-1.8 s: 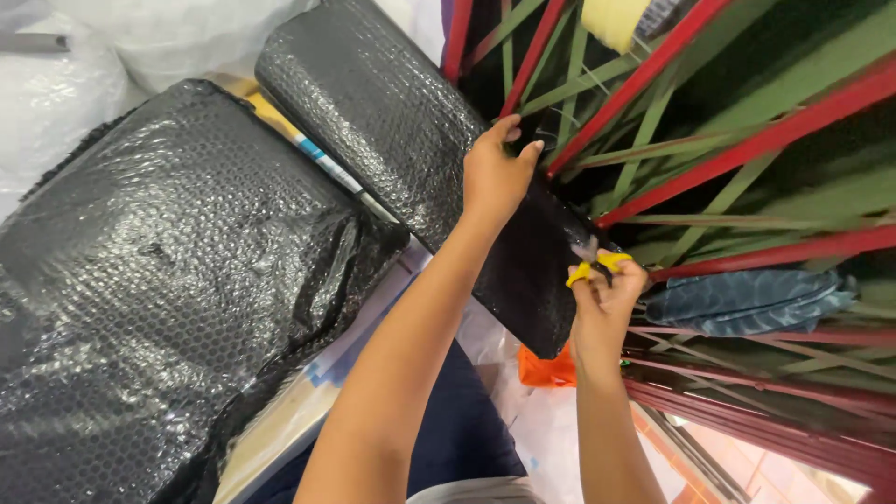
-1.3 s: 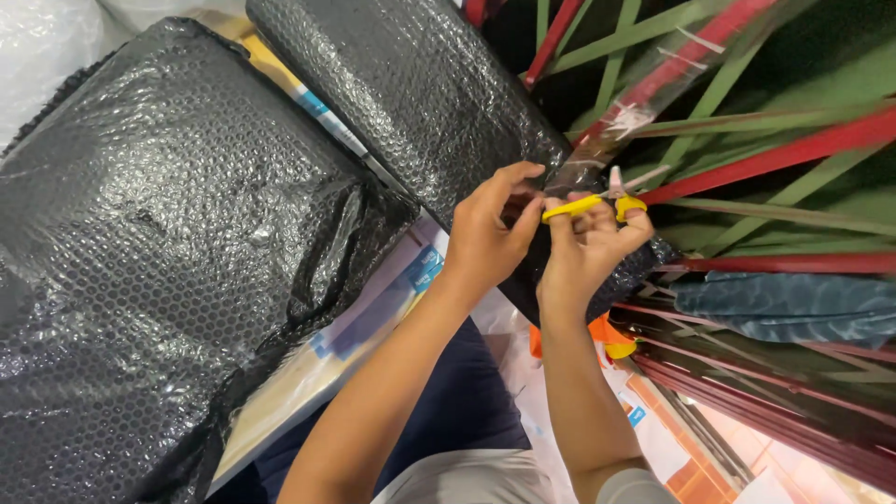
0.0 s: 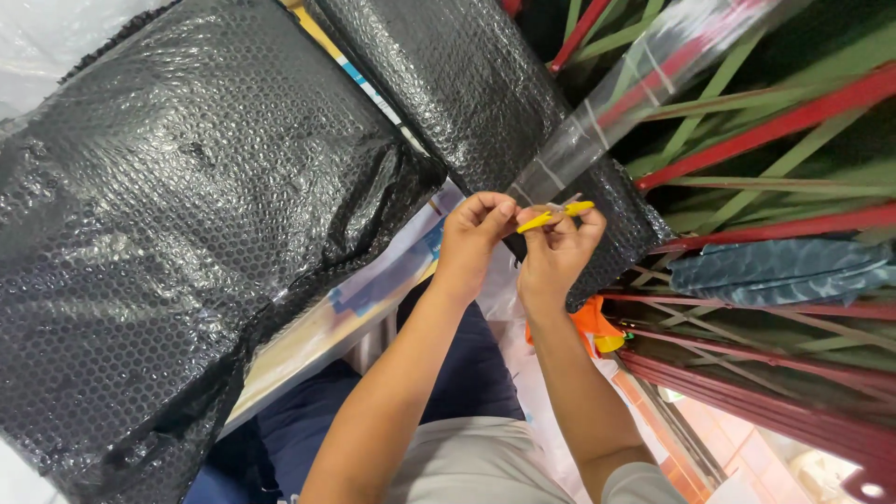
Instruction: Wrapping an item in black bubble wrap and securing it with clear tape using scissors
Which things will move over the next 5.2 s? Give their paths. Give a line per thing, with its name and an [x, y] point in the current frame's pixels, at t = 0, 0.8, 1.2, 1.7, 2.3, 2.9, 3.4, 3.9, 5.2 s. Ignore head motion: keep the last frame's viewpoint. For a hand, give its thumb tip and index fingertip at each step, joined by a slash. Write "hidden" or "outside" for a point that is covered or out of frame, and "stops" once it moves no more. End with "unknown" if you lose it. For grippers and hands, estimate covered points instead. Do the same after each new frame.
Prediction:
yellow-handled scissors: [556, 213] [555, 214] [550, 213] [566, 237] [554, 254] [546, 242] [544, 242] [548, 245] [555, 182]
piece of clear tape: [529, 189] [528, 199] [524, 207] [510, 206] [499, 203] [493, 206] [493, 208] [494, 211] [335, 359]
left hand: [513, 206]/[515, 203] [504, 210]/[507, 213] [504, 212]/[509, 214] [491, 211]/[497, 215] [482, 206]/[488, 207] [482, 204]/[489, 206] [484, 205]/[491, 207] [485, 206]/[493, 209] [329, 346]/[331, 346]
right hand: [524, 214]/[577, 207] [526, 223]/[574, 217] [526, 228]/[574, 223] [529, 250]/[572, 235] [559, 284]/[560, 271] [549, 265]/[553, 255] [543, 264]/[550, 261] [547, 262]/[555, 263] [508, 232]/[514, 222]

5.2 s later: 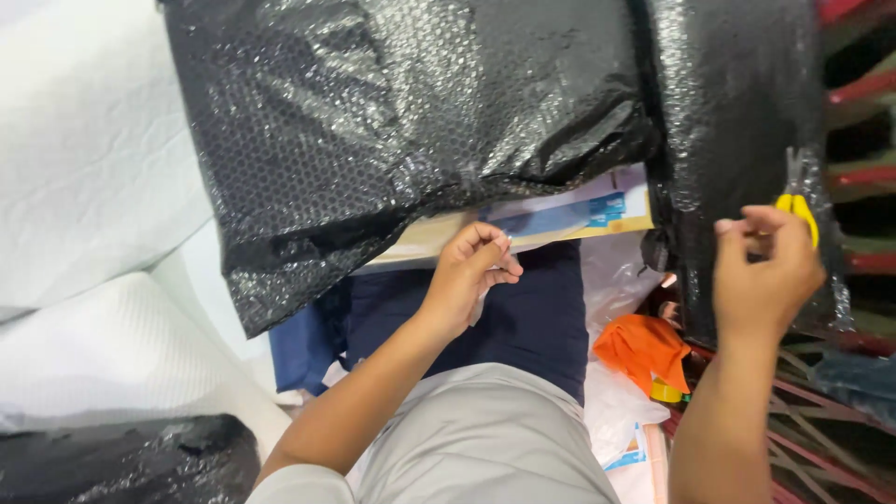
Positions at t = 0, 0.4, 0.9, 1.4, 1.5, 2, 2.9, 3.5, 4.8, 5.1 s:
yellow-handled scissors: [795, 203] [772, 231] stops
large package in black bubble wrap: [413, 105] [413, 105] [413, 105] [399, 112] [402, 108] [398, 103] [397, 97] [401, 96] [400, 84] [388, 90]
piece of clear tape: [504, 255] [453, 275] [410, 286] [380, 248] [363, 240] [358, 205] [360, 196] [363, 185] [337, 167] [331, 175]
left hand: [507, 241]/[505, 242] [454, 269]/[457, 266] [394, 275]/[417, 278] [326, 288]/[309, 260] [315, 280]/[309, 262] [290, 283]/[291, 272] [297, 239]/[291, 238] [290, 235]/[285, 237] [179, 298]/[189, 272] [230, 282]/[219, 277]
right hand: [721, 227]/[740, 219] [455, 280]/[451, 282] [412, 284]/[414, 292] [383, 264]/[388, 258] [371, 255]/[372, 251] [363, 231]/[365, 217] [359, 227]/[364, 207] [360, 215]/[365, 199] [326, 224]/[329, 196] [328, 226]/[329, 195]

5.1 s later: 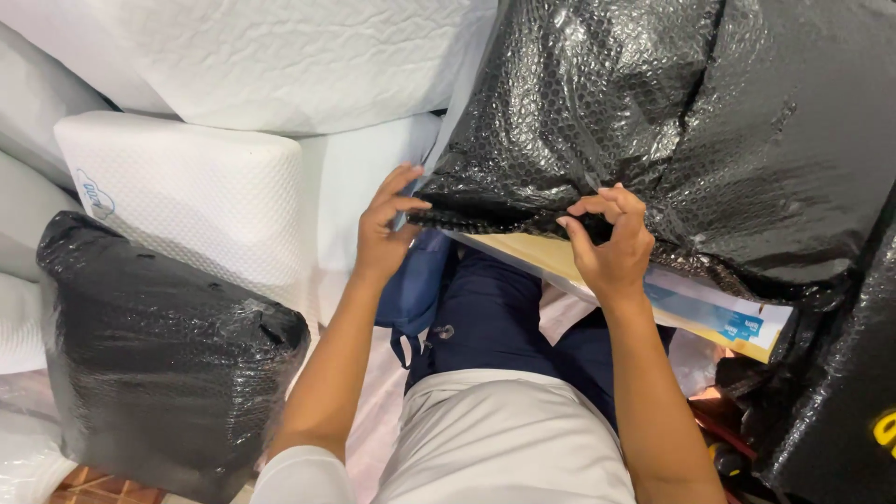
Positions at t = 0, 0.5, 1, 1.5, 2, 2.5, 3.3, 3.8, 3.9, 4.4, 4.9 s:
large package in black bubble wrap: [679, 126] [658, 132] [638, 115] [622, 107] [618, 88] [594, 88] [593, 77] [595, 73] [595, 73] [586, 74] [594, 72]
piece of clear tape: [610, 178] [583, 185] [570, 179] [451, 94] [417, 94] [422, 101] [435, 119] [440, 124] [443, 125] [433, 119] [449, 125]
left hand: [429, 211]/[433, 204] [423, 169]/[430, 178] [423, 145]/[429, 155] [427, 136]/[431, 144] [429, 140]/[416, 137] [417, 167]/[429, 138] [438, 165]/[439, 130] stops
right hand: [561, 216]/[599, 195] [557, 213]/[591, 197] [524, 216]/[572, 197] [446, 144]/[461, 110] [436, 126]/[416, 86] [437, 125]/[425, 88] [430, 115]/[436, 104] [441, 118]/[443, 112] [446, 114]/[447, 110] [431, 113]/[432, 104] [454, 111]/[455, 109]

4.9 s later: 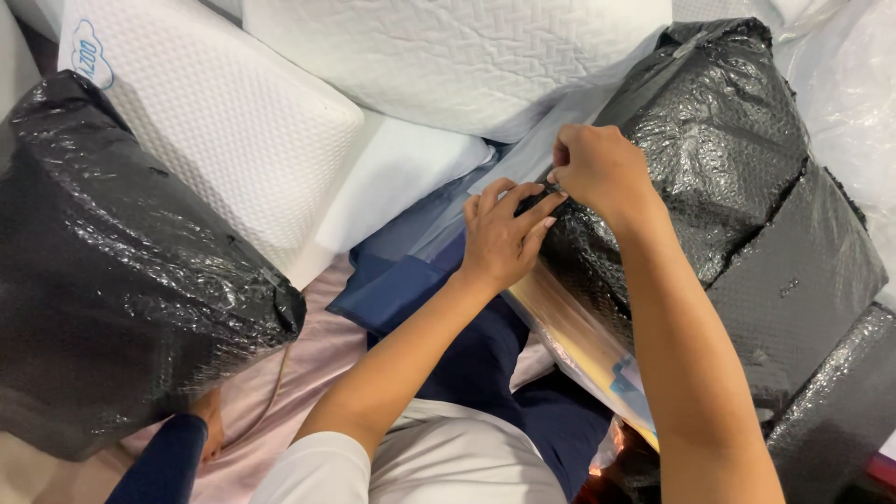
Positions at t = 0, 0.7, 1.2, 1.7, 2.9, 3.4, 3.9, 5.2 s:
large package in black bubble wrap: [728, 213] [725, 213] [727, 212] [738, 215] [738, 217] [737, 213] [738, 213] [757, 227]
left hand: [549, 218]/[564, 194] [550, 219]/[564, 196] [554, 216]/[563, 193] [554, 206]/[547, 172] [560, 214]/[570, 199] [570, 214]/[578, 202] stops
right hand: [563, 173]/[565, 172] [552, 176]/[554, 170] [561, 167]/[561, 159] [560, 177]/[560, 165] [565, 174]/[564, 172] [573, 171]/[570, 176] [580, 164]/[580, 171] [661, 180]/[664, 179]

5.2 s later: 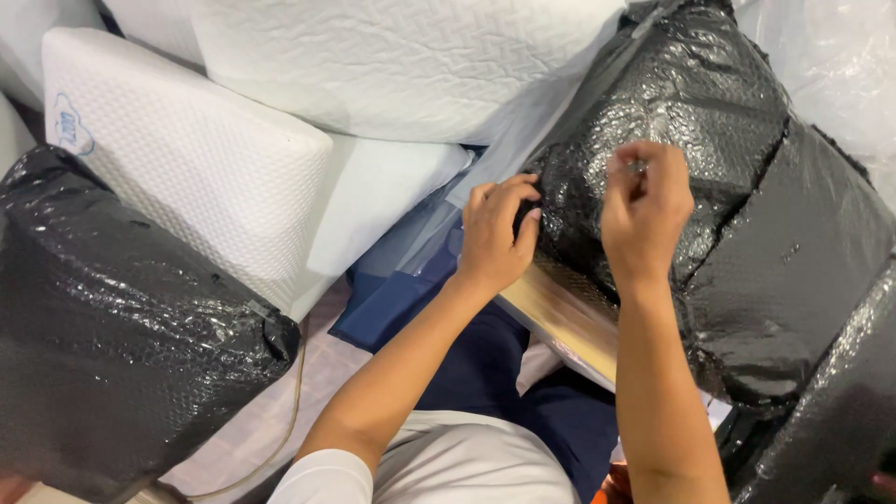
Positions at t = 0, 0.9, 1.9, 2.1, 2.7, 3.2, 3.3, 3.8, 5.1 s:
large package in black bubble wrap: [721, 196] [699, 240] [692, 228] [697, 228] [706, 245] [713, 237] [715, 239] [699, 238] [699, 238]
left hand: [536, 211]/[535, 197] [549, 214]/[549, 184] [574, 251]/[569, 198] [601, 273]/[584, 210] [617, 339]/[639, 309] [633, 303]/[638, 297] [643, 310]/[649, 304] [806, 447]/[825, 440] outside/[833, 503]
right hand: [619, 162]/[621, 160] [646, 419]/[665, 419] [738, 383]/[781, 406] [780, 421]/[788, 408] outside outside outside outside outside

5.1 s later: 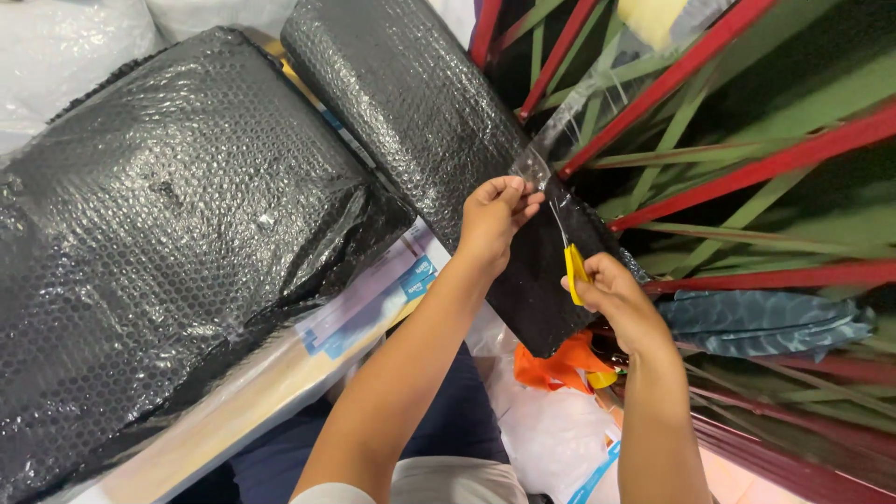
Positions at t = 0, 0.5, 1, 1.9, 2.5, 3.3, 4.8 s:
yellow-handled scissors: [571, 260] [553, 250] [549, 239] [553, 236] [554, 225] [519, 255] [519, 255]
piece of clear tape: [529, 175] [519, 192] [514, 194] [513, 203] [468, 235] [269, 398] [191, 457]
left hand: [520, 180]/[524, 181] [511, 191]/[518, 192] [509, 197]/[516, 197] [508, 202]/[513, 202] [464, 232]/[469, 232] [254, 402]/[252, 400] [176, 455]/[175, 445]
right hand: [572, 283]/[574, 277] [557, 272]/[573, 261] [549, 262]/[565, 252] [557, 251]/[568, 247] [564, 244]/[574, 232] [285, 389]/[291, 381] [212, 429]/[206, 450]

